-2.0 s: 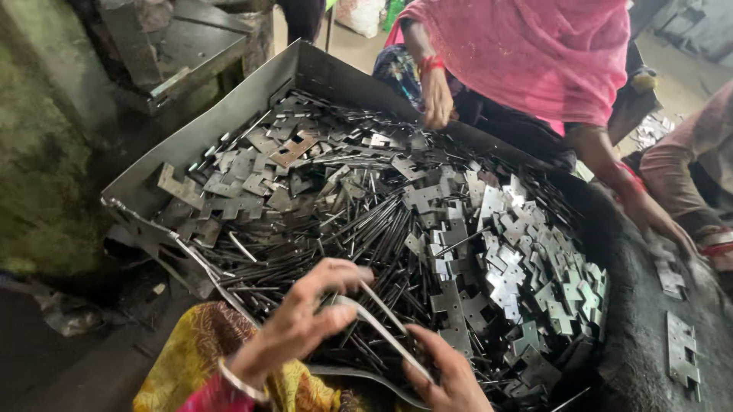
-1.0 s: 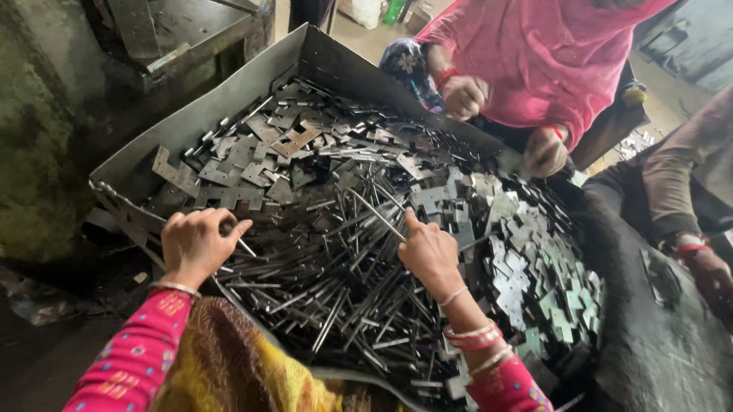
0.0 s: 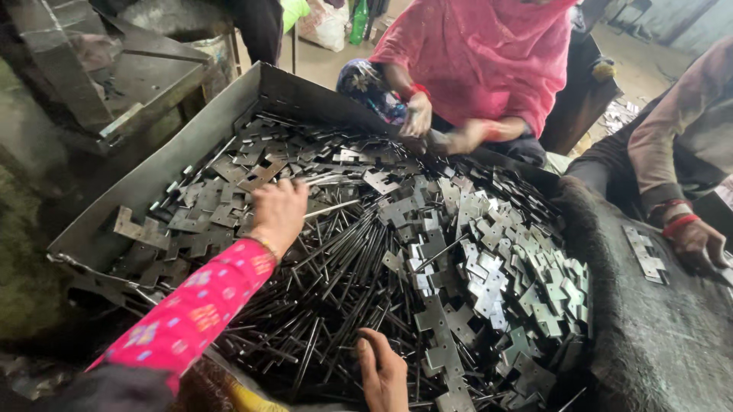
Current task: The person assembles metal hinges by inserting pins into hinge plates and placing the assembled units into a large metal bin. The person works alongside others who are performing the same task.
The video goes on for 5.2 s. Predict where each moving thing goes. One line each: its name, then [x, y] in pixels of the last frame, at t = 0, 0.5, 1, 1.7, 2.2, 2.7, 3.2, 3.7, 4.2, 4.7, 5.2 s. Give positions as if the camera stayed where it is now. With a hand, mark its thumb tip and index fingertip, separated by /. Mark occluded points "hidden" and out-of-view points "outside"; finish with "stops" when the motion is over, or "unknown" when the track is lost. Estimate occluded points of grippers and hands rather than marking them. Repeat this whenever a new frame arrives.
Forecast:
U-shaped metal hook tool: [315, 200] [322, 207] [213, 218] [282, 232] [256, 230] [256, 239] [191, 252] [122, 263] [307, 229] [229, 262] [217, 254]
left hand: [292, 202]/[291, 182] [301, 202]/[306, 184] [177, 228]/[177, 207] [258, 238]/[260, 218] [227, 240]/[224, 222] [236, 247]/[240, 226] [166, 270]/[163, 247] [81, 285]/[73, 278] [285, 231]/[288, 211] [209, 271]/[208, 248] [198, 259]/[194, 246]

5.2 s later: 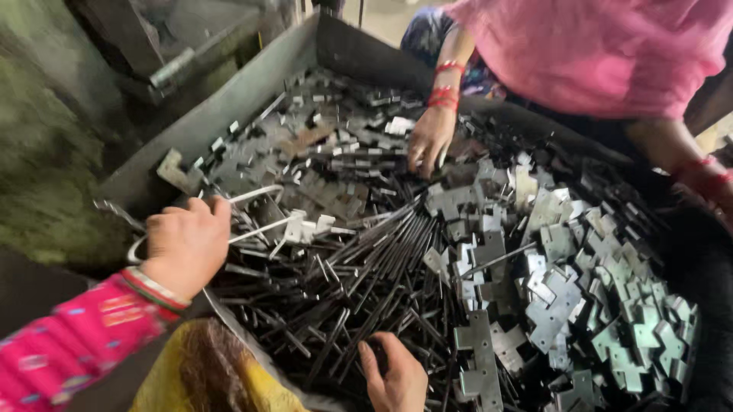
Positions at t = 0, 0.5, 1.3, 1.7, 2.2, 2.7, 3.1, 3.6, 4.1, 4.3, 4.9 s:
U-shaped metal hook tool: [229, 217] [294, 249] [432, 336] [468, 341] [455, 326] [467, 302] [296, 168] [281, 150] [405, 236] [375, 220] [275, 206]
notched steel hinge plate: hidden hidden hidden hidden [278, 209] [400, 311] stops
left hand: [207, 222]/[205, 207] [294, 267]/[318, 283] [290, 136]/[276, 135] [330, 226]/[326, 225] [269, 181]/[267, 180] [286, 243]/[277, 228] [172, 206]/[90, 205] [170, 194]/[105, 184] [166, 196]/[119, 191] [152, 201]/[106, 198] [135, 206]/[95, 200]
right hand: [360, 347]/[371, 337] [350, 355]/[353, 342] [421, 381]/[423, 352] [437, 389]/[444, 360] [421, 383]/[429, 355] [416, 366]/[449, 336] [325, 190]/[332, 172] [313, 169]/[321, 159] [458, 271]/[458, 254] [422, 253]/[425, 241] [315, 219]/[319, 201]

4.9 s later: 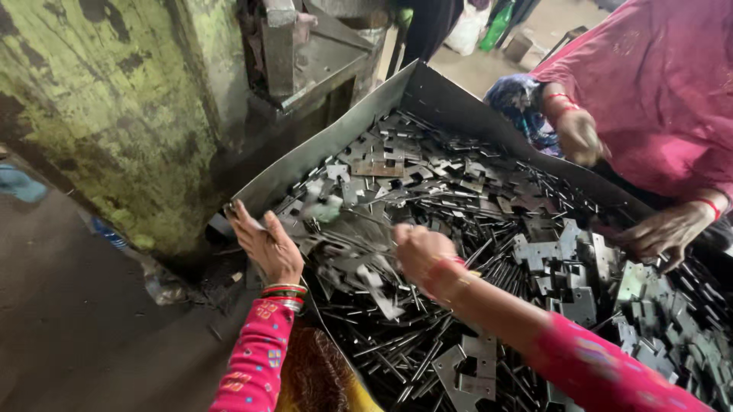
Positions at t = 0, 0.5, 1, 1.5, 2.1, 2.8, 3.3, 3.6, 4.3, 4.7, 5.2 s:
U-shaped metal hook tool: [372, 229] [532, 308] [391, 282] [526, 300] [466, 219] [481, 256] [494, 287] [462, 203] [443, 288] [464, 269] outside
left hand: [269, 208]/[235, 197] [277, 208]/[243, 199] [273, 208]/[238, 196] [282, 209]/[248, 197] [287, 212]/[249, 195] [285, 217]/[246, 195] [285, 224]/[249, 199] [289, 226]/[252, 202] [289, 232]/[254, 204] [322, 230]/[334, 205] [360, 242]/[371, 243]
right hand: [406, 247]/[413, 232] [597, 342]/[595, 328] [437, 290]/[435, 277] [575, 337]/[576, 313] [491, 254]/[495, 249] [469, 218]/[473, 216] [541, 319]/[544, 317] [499, 243]/[502, 239] [486, 332]/[490, 325] [507, 338]/[508, 323] outside

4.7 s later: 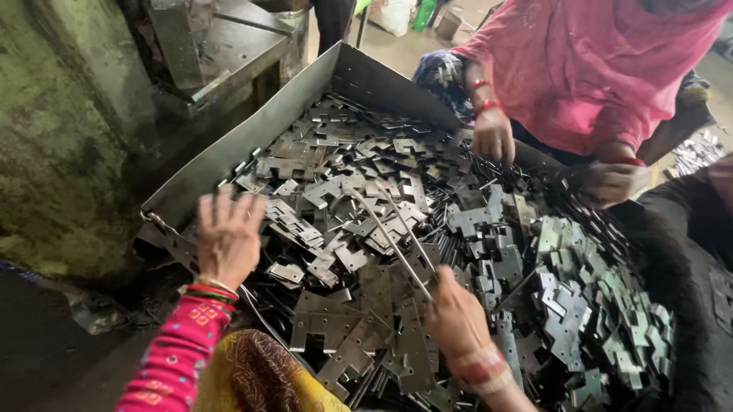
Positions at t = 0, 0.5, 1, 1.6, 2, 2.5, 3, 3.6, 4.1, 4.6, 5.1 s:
U-shaped metal hook tool: [399, 240] [581, 352] [657, 387] [653, 374] stops
notched steel hinge plate: hidden hidden [371, 230] [407, 277] [415, 279] [397, 257] [537, 383] [523, 361] [519, 392] outside outside
notched steel hinge plate: hidden hidden [497, 352] [497, 352] [510, 347] [578, 382] [558, 397] [540, 361] outside outside outside
notched steel hinge plate: hidden hidden hidden hidden hidden [367, 349] [367, 349] [367, 349] [367, 349] [357, 333] [410, 317]
left hand: [253, 224]/[261, 196] [297, 231]/[309, 231] [332, 236]/[335, 224] [373, 288]/[378, 264] [384, 277]/[382, 256] [370, 227]/[380, 232] [502, 387]/[499, 387] [482, 334]/[499, 344] [500, 366]/[509, 373] [366, 322]/[349, 313] [392, 328]/[375, 325]
right hand: [442, 297]/[442, 282] outside/[586, 410] outside outside [510, 353]/[533, 355] [563, 387]/[576, 391] [549, 396]/[562, 401] [524, 374]/[528, 367] [496, 409]/[487, 388] outside [621, 403]/[625, 407]

